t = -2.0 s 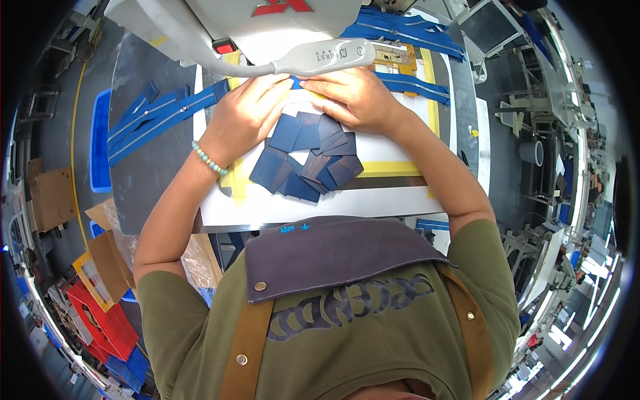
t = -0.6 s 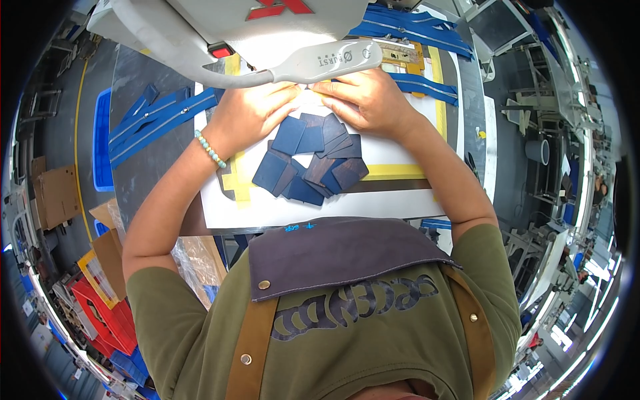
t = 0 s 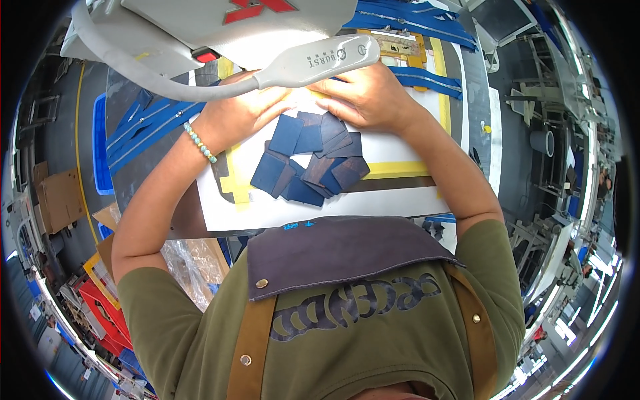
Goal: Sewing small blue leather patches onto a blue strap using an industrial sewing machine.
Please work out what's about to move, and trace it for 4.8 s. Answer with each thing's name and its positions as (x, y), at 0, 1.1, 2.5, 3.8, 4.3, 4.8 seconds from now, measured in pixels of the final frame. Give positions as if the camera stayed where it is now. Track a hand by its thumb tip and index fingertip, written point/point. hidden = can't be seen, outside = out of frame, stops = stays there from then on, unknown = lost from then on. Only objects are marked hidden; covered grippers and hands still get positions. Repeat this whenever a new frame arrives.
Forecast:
left hand: (285, 106)/(290, 87) (264, 105)/(287, 90) (270, 106)/(288, 88) (278, 107)/(294, 93) stops
right hand: (325, 103)/(313, 86) (322, 99)/(313, 85) (317, 84)/(307, 82) (350, 92)/(332, 83) stops

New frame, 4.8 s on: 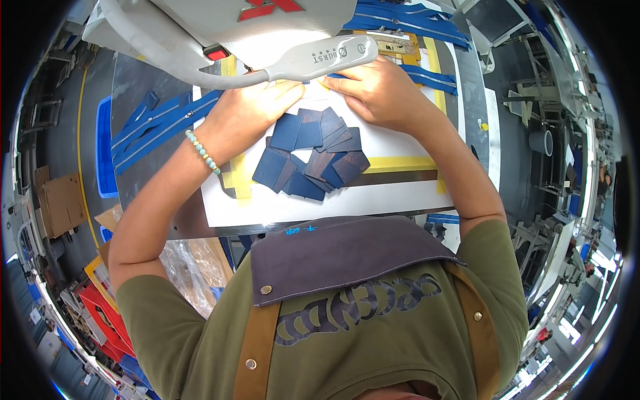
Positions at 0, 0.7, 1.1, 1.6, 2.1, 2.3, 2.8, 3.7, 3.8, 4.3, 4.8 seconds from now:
blue zipper strap: (416, 74) (415, 73) (416, 70) (424, 71) (429, 107) (384, 123) (203, 185) (267, 139) stops
blue zipper strap: (165, 127) (165, 127) (165, 127) (165, 127) (165, 127) (192, 146) (176, 147) hidden hidden hidden hidden
blue zipper strap: (150, 121) (150, 121) (150, 121) (150, 121) (150, 121) (183, 110) (169, 112) hidden hidden hidden hidden
blue zipper strap: (141, 111) (141, 111) (141, 111) (141, 111) (141, 111) (137, 132) (135, 132) (130, 102) stops
small blue leather patch: hidden (304, 75) (304, 76) (303, 77) (302, 77) (302, 123) (277, 100) (233, 64) stops
left hand: (280, 104)/(296, 90) (275, 103)/(293, 86) (261, 110)/(266, 88) (253, 106)/(259, 82) (273, 122)/(282, 93) (302, 139)/(293, 108) (191, 90)/(262, 98) (180, 122)/(174, 97) (219, 151)/(230, 122) (168, 150)/(175, 124) (278, 128)/(262, 88)
right hand: (349, 95)/(331, 83) (343, 95)/(329, 83) (341, 90)/(329, 79) (346, 73)/(340, 62) (338, 108)/(344, 98) (316, 190)/(309, 169) (346, 207)/(334, 186) (468, 395)/(454, 373) (456, 395)/(446, 366) (474, 388)/(480, 382) (321, 171)/(309, 154)

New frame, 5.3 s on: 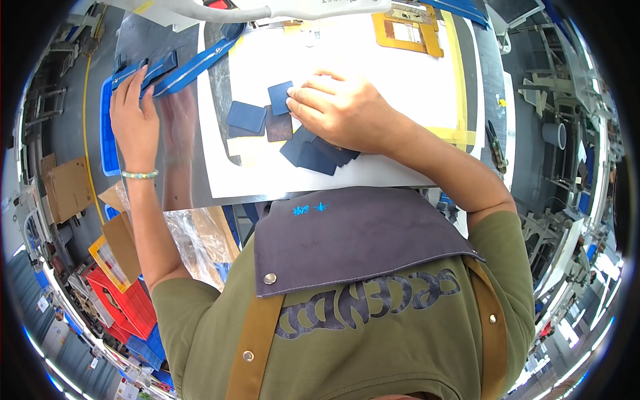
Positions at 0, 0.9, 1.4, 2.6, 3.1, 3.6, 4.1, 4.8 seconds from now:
small blue leather patch: (282, 97) (366, 54) hidden (311, 41) (310, 43) (311, 45) (299, 44) (303, 43)
pile of blue leather patches: (313, 140) (354, 116) stops
left hand: (159, 89)/(158, 65) (334, 115)/(349, 86) (258, 81)/(263, 69) (291, 55)/(301, 48) (288, 52)/(299, 47) (290, 53)/(303, 45) (274, 59)/(276, 50) (303, 39)/(303, 32)
right hand: (307, 114)/(300, 104) (392, 56)/(378, 60) (350, 62)/(355, 57) (343, 47)/(330, 29) (340, 56)/(320, 41) (334, 57)/(324, 46) (336, 59)/(325, 43) (320, 67)/(310, 52)

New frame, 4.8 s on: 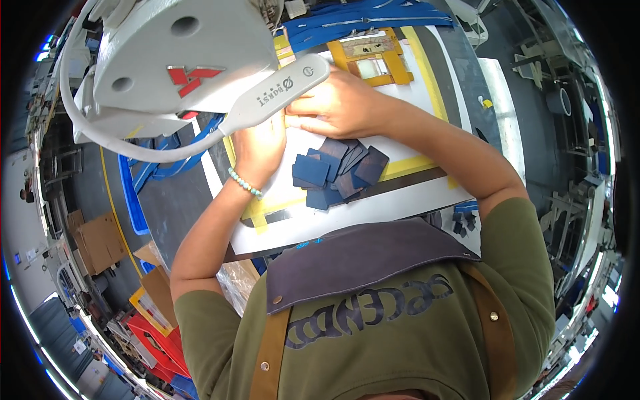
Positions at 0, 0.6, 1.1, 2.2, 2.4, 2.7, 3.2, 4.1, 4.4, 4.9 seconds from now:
blue zipper strap: hidden (337, 20) outside (397, 74) (356, 74) (356, 80) (353, 86) (397, 73) (384, 74) (385, 73)
yellow-taped template flap: (283, 46) (283, 46) (283, 46) hidden hidden hidden (303, 105) (305, 103) (289, 116) (290, 117)
left hand: (280, 103)/(279, 95) (273, 126)/(270, 111) (266, 128)/(267, 112) (289, 130)/(285, 108) (288, 129)/(284, 109) (289, 129)/(285, 109) (290, 128)/(285, 110) (287, 128)/(285, 107) (276, 132)/(272, 110) (275, 144)/(270, 115)
right hand: (300, 127)/(289, 114) (347, 26)/(345, 15) outside (305, 85)/(305, 71) (349, 68)/(349, 56) (385, 49)/(387, 42) (332, 59)/(307, 53) (329, 94)/(318, 90) (314, 110)/(298, 107) (317, 115)/(294, 107)

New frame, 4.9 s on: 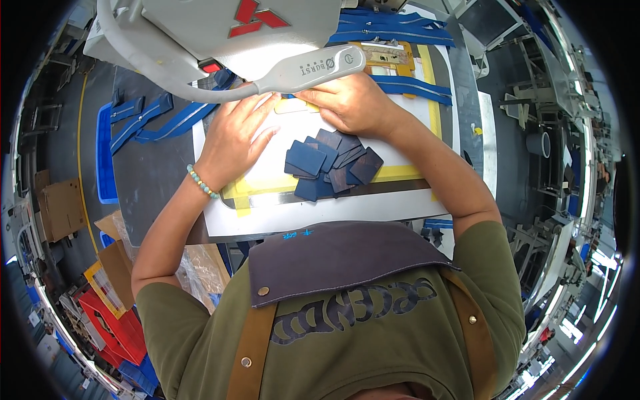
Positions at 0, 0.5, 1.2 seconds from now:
yellow-taped template flap: (295, 105) (312, 103) (311, 106)
left hand: (273, 129)/(276, 99) (286, 130)/(285, 99) (295, 115)/(297, 97)

